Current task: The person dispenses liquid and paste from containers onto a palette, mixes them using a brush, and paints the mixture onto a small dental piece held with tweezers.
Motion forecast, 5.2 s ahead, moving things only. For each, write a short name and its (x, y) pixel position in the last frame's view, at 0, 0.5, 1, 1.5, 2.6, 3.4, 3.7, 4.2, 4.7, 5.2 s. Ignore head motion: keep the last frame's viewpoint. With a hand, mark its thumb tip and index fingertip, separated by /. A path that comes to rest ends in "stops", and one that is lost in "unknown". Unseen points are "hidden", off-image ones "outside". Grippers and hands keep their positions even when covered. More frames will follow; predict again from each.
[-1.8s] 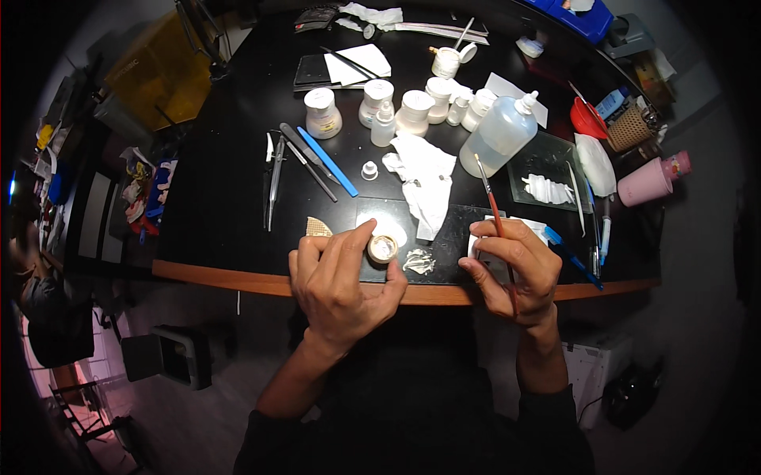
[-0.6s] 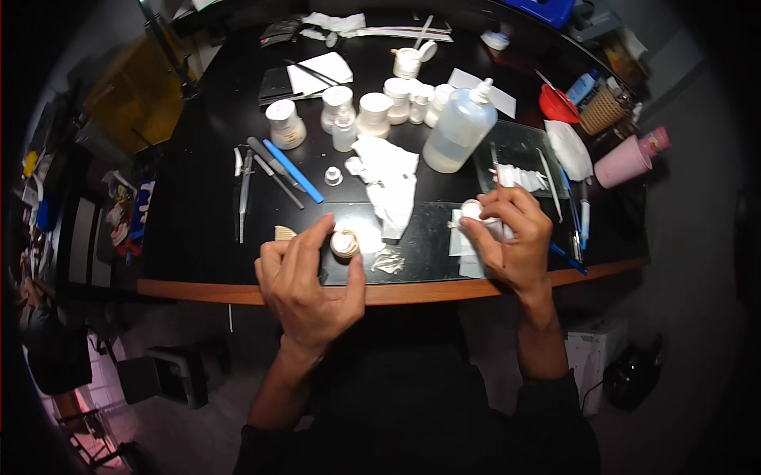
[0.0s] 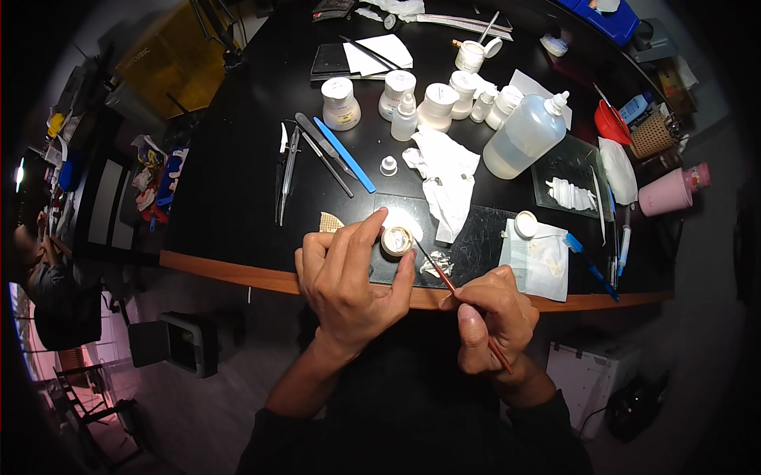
red-handled fine brush: (455, 293) (442, 293) (426, 297) (452, 283) (416, 230) (527, 253) (545, 267) (551, 264) (544, 265) (615, 255)
left hand: (399, 254)/(381, 211) (402, 254)/(380, 210) (409, 255)/(380, 215) (402, 255)/(376, 214) (404, 252)/(382, 237) (395, 255)/(371, 228) (399, 261)/(369, 223) (412, 173)/(420, 168) (412, 179)/(417, 174) (393, 160)/(391, 152)
right hand: (461, 306)/(455, 296) (440, 305)/(442, 294) (426, 309)/(426, 300) (449, 304)/(445, 296) (413, 254)/(412, 242) (503, 266)/(511, 261) (535, 286)/(532, 276) (547, 276)/(539, 272) (537, 274)/(534, 276) (607, 266)/(599, 259)

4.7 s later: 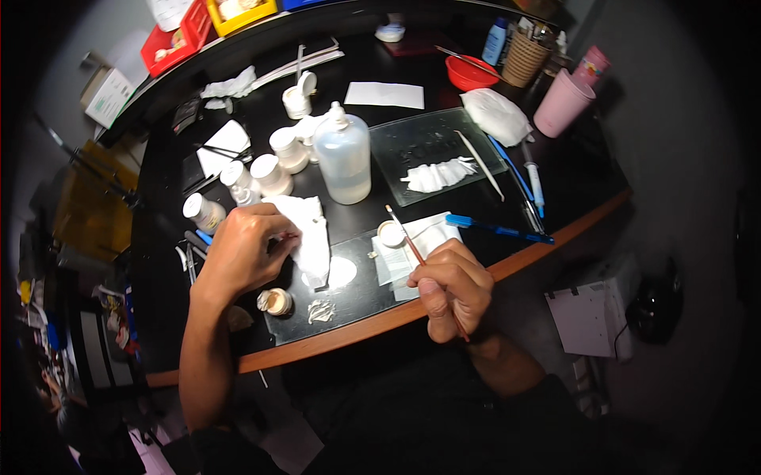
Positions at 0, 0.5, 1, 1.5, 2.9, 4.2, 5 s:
red-handled fine brush: (423, 264) (510, 208) (565, 185) (368, 229) hidden hidden hidden
curved metal tweezers: (191, 264) (191, 264) (191, 264) (191, 264) (213, 282) (195, 248) (264, 215)
left hand: (288, 241)/(289, 235) (256, 238)/(251, 233) (224, 210)/(216, 214) (152, 177)/(150, 181) (139, 165)/(135, 171) (147, 169)/(142, 172) (228, 199)/(223, 179)
right hand: (419, 276)/(417, 279) (505, 225)/(492, 223) (577, 195)/(545, 183) (407, 325)/(375, 251) (222, 258)/(213, 266) (217, 258)/(217, 238) (286, 220)/(284, 221)

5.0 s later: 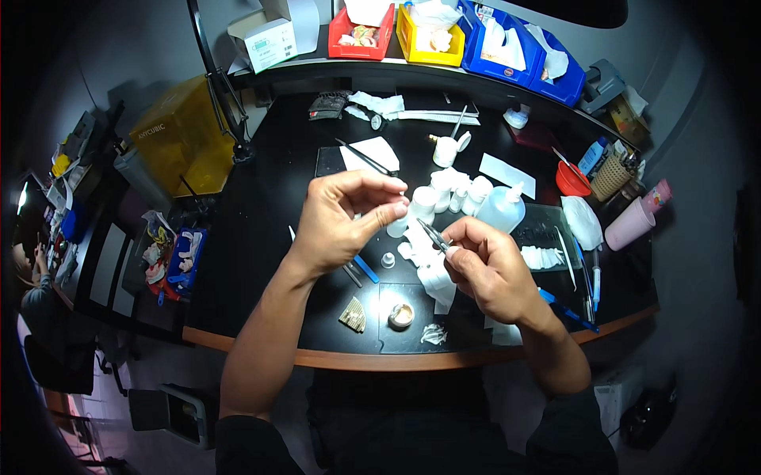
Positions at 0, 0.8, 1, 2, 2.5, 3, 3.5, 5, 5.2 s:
curved metal tweezers: (436, 237) (441, 233) (446, 235) (443, 230) (442, 232) (440, 229) (439, 231) (446, 231) (439, 218)
tiny dental crown piece: (403, 196) (420, 212) (405, 198) (416, 218) (417, 217) (419, 220) (417, 223) hidden (420, 194)
left hand: (401, 210)/(402, 191) (417, 222)/(418, 207) (401, 207)/(400, 192) (415, 226)/(411, 179) (415, 225)/(414, 178) (418, 229)/(419, 186) unknown
right hand: (446, 249)/(439, 249) (433, 245)/(448, 250) (437, 244)/(453, 249) (446, 245)/(451, 247) (447, 247)/(445, 249) (436, 239)/(443, 253) (437, 242)/(444, 252) (450, 246)/(456, 193) (443, 235)/(454, 180)

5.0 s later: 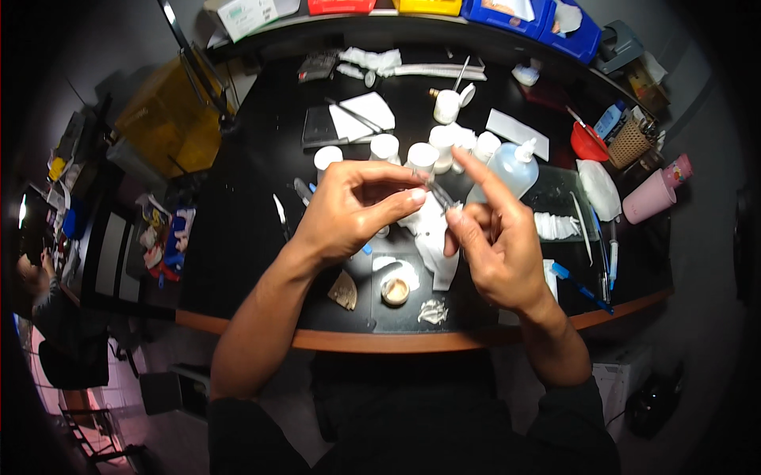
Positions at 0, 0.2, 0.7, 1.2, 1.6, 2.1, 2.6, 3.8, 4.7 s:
red-handled fine brush: hidden hidden (511, 229) (474, 263) (489, 272) (479, 293) (472, 284) (472, 282) (501, 265)
curved metal tweezers: (442, 197) (435, 181) (331, 109) (356, 189) (415, 243) (422, 245) (420, 245) (421, 250) (417, 245)
tiny dental crown piece: hidden (410, 155) (424, 191) (435, 225) (443, 249) (451, 252) (449, 251) (450, 259) (446, 251)
left hand: (417, 196)/(422, 176) (433, 197)/(447, 201) (317, 114)/(351, 132) (372, 274)/(361, 208) (381, 312)/(389, 255) (388, 296)/(398, 258) (388, 300)/(393, 260) (388, 303)/(393, 266) (388, 296)/(393, 260)
right hand: (449, 215)/(455, 153) (439, 202)/(452, 137) (590, 182)/(493, 164) (615, 202)/(483, 247) (473, 291)/(481, 279) (447, 318)/(457, 287) (431, 295)/(442, 279) (426, 295)/(437, 282) (492, 258)/(489, 257)

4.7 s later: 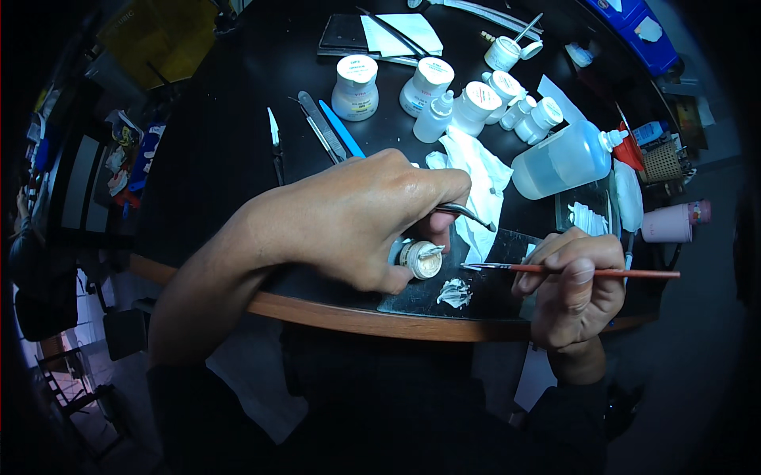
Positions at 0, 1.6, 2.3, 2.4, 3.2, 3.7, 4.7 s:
red-handled fine brush: (571, 272) (545, 291) (554, 285) (554, 285) (541, 285) (567, 280) (518, 293)
curved metal tweezers: (457, 209) (444, 182) (436, 197) (436, 197) (445, 183) (418, 187) (428, 209)
tiny dental crown piece: (492, 227) (465, 199) (452, 209) (452, 209) (462, 197) (454, 206) (461, 231)
left hand: (405, 266)/(423, 223) (439, 182)/(411, 193) (438, 177)/(400, 209) (439, 178)/(401, 210) (445, 183)/(401, 216) (383, 276)/(412, 204) (398, 260)/(429, 225)
right hand: (566, 262)/(556, 255) (518, 273)/(538, 273) (534, 272)/(545, 271) (533, 271)/(544, 269) (518, 274)/(534, 274) (548, 274)/(556, 268) (479, 280)/(482, 270)

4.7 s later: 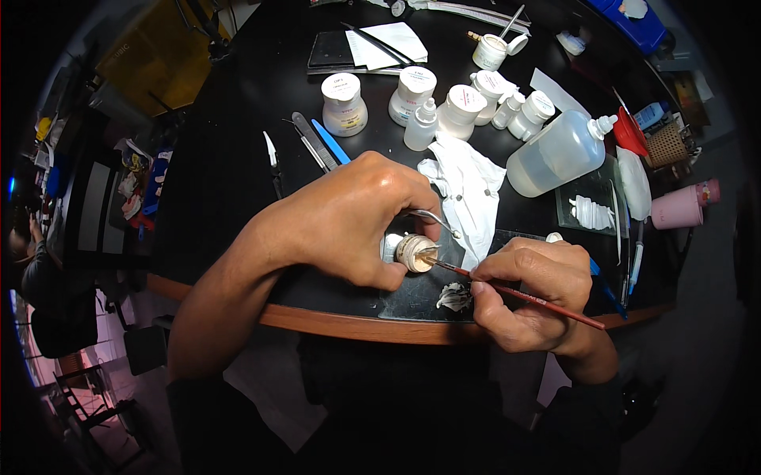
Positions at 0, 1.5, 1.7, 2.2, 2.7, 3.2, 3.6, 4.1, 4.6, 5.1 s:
red-handled fine brush: (516, 293) (552, 271) (537, 278) (537, 283) (540, 284) (539, 285) (534, 286) (535, 295) (539, 288) (541, 280)
curved metal tweezers: (423, 215) (423, 182) (423, 189) (422, 189) (425, 190) (424, 190) (424, 195) (425, 197) (427, 194) (429, 191)
tiny dental crown piece: (458, 234) (451, 194) (443, 201) (443, 204) (445, 205) (442, 205) (440, 207) (443, 211) (446, 205) (448, 199)
left hand: (397, 267)/(426, 231) (409, 194)/(439, 181) (412, 193)/(432, 195) (411, 200)/(425, 198) (413, 200)/(429, 198) stops
right hand: (476, 283)/(477, 272) (530, 260)/(540, 247) (510, 263)/(525, 252) (509, 269)/(522, 260) (512, 269)/(526, 261) (513, 272)/(526, 264) (510, 272)/(521, 262) (510, 279)/(520, 269) (527, 274)/(527, 265) (520, 265)/(527, 257)

